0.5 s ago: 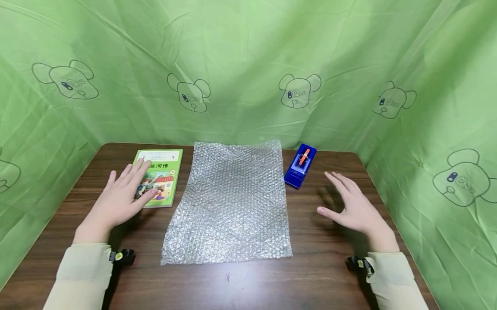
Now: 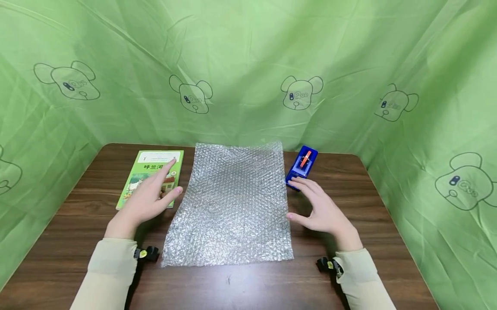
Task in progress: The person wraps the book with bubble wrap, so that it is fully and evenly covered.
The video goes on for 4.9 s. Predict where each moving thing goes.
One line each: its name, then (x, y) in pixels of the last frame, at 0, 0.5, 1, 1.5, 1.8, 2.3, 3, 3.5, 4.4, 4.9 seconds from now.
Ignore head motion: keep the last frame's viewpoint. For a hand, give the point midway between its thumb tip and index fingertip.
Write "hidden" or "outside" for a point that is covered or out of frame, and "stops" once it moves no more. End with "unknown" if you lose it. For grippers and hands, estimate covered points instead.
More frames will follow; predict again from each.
left hand: (175, 175) (193, 181) (197, 189) (197, 195) (192, 195) (184, 190) (201, 194) (203, 197) stops
right hand: (289, 200) (272, 199) (267, 204) (265, 206) (263, 206) (258, 207) (253, 207) (252, 208) (254, 202) (255, 198)

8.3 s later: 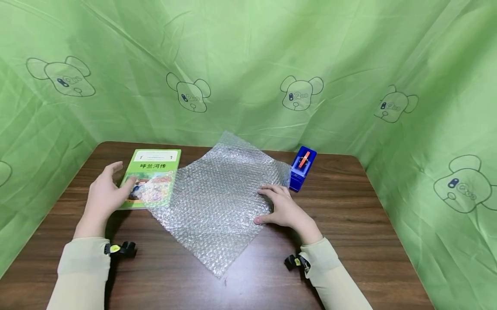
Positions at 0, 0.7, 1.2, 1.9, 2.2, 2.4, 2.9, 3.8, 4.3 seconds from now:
green illustrated book: (148, 178) (148, 178) (150, 178) (147, 180) (146, 179) (146, 179) (135, 168) (107, 155) (133, 152)
left hand: (123, 168) (126, 177) (127, 179) (125, 178) (122, 175) (122, 175) (104, 165) (78, 162) (103, 158)

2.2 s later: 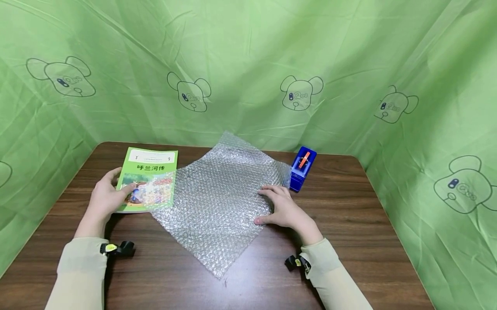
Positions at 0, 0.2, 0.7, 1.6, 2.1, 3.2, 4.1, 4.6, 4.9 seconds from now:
green illustrated book: (146, 179) (146, 179) (135, 168) (106, 155) (133, 152) (200, 172) (225, 189) stops
left hand: (122, 175) (122, 175) (103, 165) (77, 162) (103, 158) (172, 168) (202, 183) (204, 188) (205, 188)

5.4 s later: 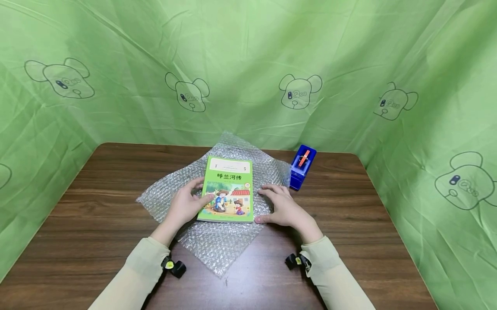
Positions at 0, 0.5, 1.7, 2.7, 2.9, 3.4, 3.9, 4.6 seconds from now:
left hand: (206, 187) (206, 189) (211, 196) stops

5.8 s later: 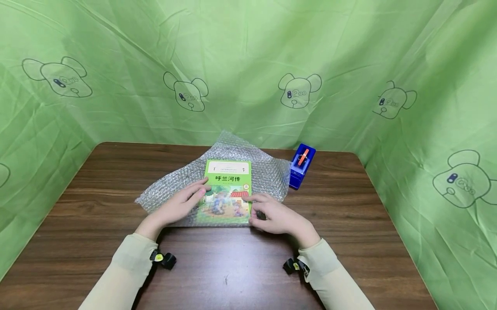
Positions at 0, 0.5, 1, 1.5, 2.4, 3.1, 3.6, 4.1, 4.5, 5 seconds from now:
left hand: (206, 191) (207, 210) (208, 208) (214, 208) (216, 212) (215, 211) (215, 210) (210, 178) (205, 152) (206, 148)
right hand: (253, 223) (254, 223) (254, 223) (251, 218) (241, 215) stops

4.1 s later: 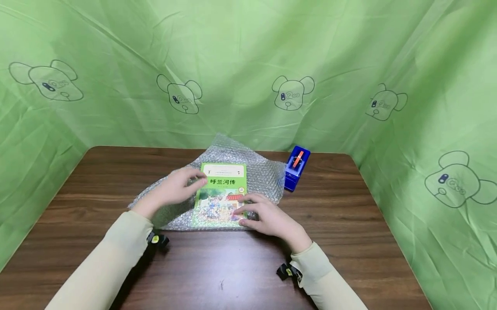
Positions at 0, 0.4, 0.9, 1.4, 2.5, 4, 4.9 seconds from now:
left hand: (204, 181) (199, 155) (201, 151) (204, 149) (216, 153) (214, 175) (214, 188)

